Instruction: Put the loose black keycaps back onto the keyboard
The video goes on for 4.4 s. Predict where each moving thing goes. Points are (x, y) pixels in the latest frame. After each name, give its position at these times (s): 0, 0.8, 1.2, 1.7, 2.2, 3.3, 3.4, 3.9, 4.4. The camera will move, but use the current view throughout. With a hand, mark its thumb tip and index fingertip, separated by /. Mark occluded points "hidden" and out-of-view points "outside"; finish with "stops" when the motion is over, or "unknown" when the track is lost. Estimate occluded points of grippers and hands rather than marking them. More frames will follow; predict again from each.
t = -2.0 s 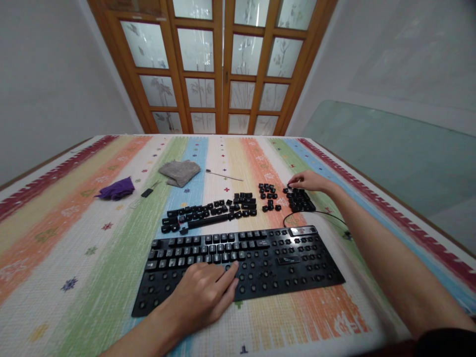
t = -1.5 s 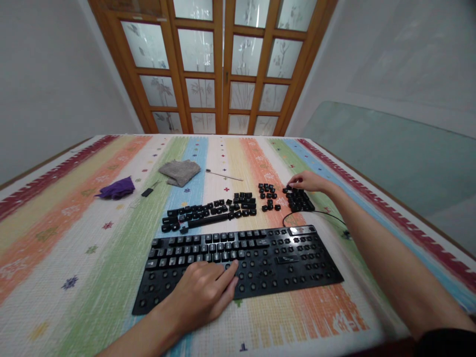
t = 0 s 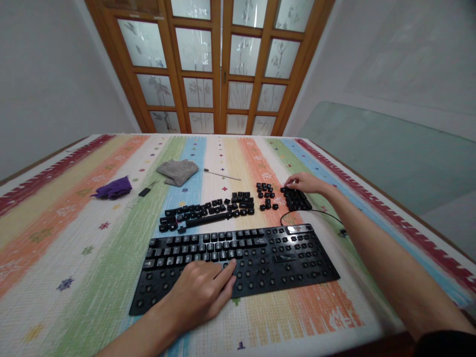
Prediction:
small black keycap: (234, 195) (234, 195) (234, 195) (234, 195) (235, 196) (241, 216) (244, 227) (255, 240) (263, 248)
left hand: (233, 280)/(237, 266) (232, 280)/(237, 267) (232, 280)/(237, 267) (233, 281)/(237, 267) (233, 281)/(236, 267) (233, 276)/(237, 265) (235, 270)/(238, 257) (245, 265)/(245, 256) (253, 259)/(248, 258)
right hand: (285, 187)/(283, 189) (277, 187)/(279, 188) (279, 187)/(281, 189) (281, 174)/(280, 179) (237, 191)/(237, 194) (238, 214)/(240, 218) (241, 222)/(244, 226) (251, 231)/(251, 235) (257, 246)/(253, 240)

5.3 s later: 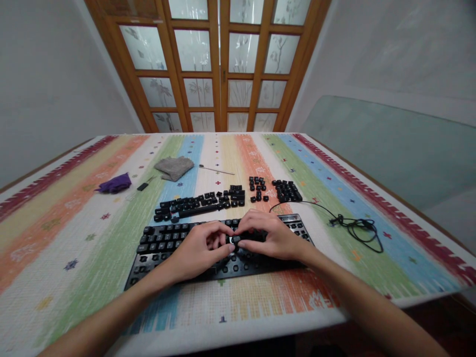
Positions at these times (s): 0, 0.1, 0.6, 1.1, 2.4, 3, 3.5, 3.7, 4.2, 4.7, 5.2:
small black keycap: (236, 239) (235, 239) (234, 237) (232, 236) (232, 235) (234, 238) (229, 239) (229, 240) (230, 239) (229, 237) (229, 231)
left hand: (236, 246)/(235, 239) (236, 246)/(235, 239) (237, 244)/(230, 240) (233, 243)/(231, 239) (229, 240)/(234, 234) (231, 244)/(232, 237) (225, 242)/(228, 240) stops
right hand: (240, 245)/(235, 238) (240, 245)/(235, 238) (240, 240)/(233, 232) (239, 239)/(233, 235) (237, 238)/(236, 235) (236, 242)/(234, 236) (235, 245)/(230, 242) (235, 244)/(231, 241) (235, 242)/(231, 240) (230, 247)/(235, 250) (235, 213)/(238, 219)

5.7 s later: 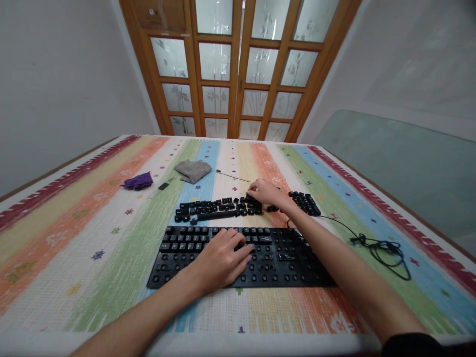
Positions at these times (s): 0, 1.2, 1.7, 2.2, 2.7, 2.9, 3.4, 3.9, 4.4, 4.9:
small black keycap: (249, 193) (261, 243) (257, 239) stops
left hand: (251, 257)/(253, 251) (256, 250)/(257, 241) (254, 261)/(257, 259) (256, 269)/(257, 268) (258, 276)/(256, 279) (258, 278)/(260, 280) (263, 280)/(270, 265) (265, 283)/(265, 257) stops
right hand: (251, 192)/(249, 195) (263, 252)/(263, 252) (263, 250)/(259, 244) (264, 251)/(261, 249) (257, 257)/(258, 252) (255, 259)/(257, 253) (267, 207)/(260, 207) (257, 194)/(253, 196) (256, 192)/(251, 194) (259, 194)/(252, 190)

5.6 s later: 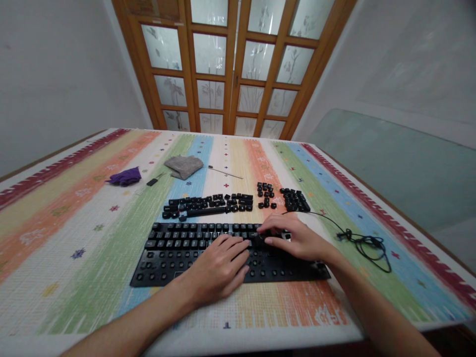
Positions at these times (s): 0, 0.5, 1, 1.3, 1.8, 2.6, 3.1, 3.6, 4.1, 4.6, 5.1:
medium-width black keycap: (173, 202) (173, 202) (173, 202) (173, 202) (173, 202) (173, 202) (172, 201) (161, 198) (142, 254) (148, 251) (153, 253)
left hand: (249, 268)/(253, 256) (249, 264)/(256, 254) (251, 268)/(259, 252) (253, 267)/(259, 253) (229, 239)/(237, 226) (166, 193)/(169, 187) (171, 200)/(171, 201) (162, 197)/(161, 202) (139, 248)/(143, 252) (148, 247)/(143, 252) (144, 251)/(150, 249)
right hand: (266, 240)/(259, 235) (264, 247)/(256, 247) (262, 248)/(263, 254) (259, 250)/(260, 257) (272, 228)/(265, 227) (256, 239)/(257, 246) (259, 241)/(256, 248) (256, 244)/(252, 250) (257, 244)/(252, 250) (256, 245)/(251, 251) (253, 244)/(250, 251)

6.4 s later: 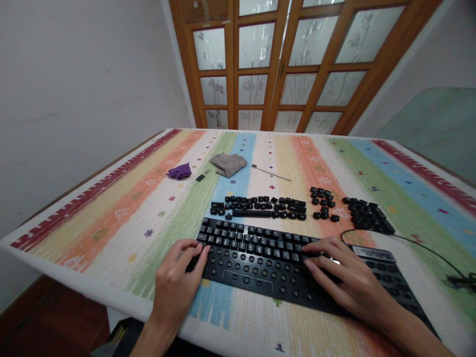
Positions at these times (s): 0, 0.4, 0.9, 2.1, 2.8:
small black keycap: (228, 199) (228, 199) (227, 200) (220, 196) (203, 248)
left hand: (206, 249)/(205, 252) (208, 256)/(209, 254) (201, 255)/(207, 250) (203, 255)/(205, 241) (197, 259)/(203, 243)
right hand: (312, 264)/(308, 268) (299, 249)/(294, 255) (229, 197)/(232, 201) (220, 201)/(215, 193) (207, 255)/(204, 253)

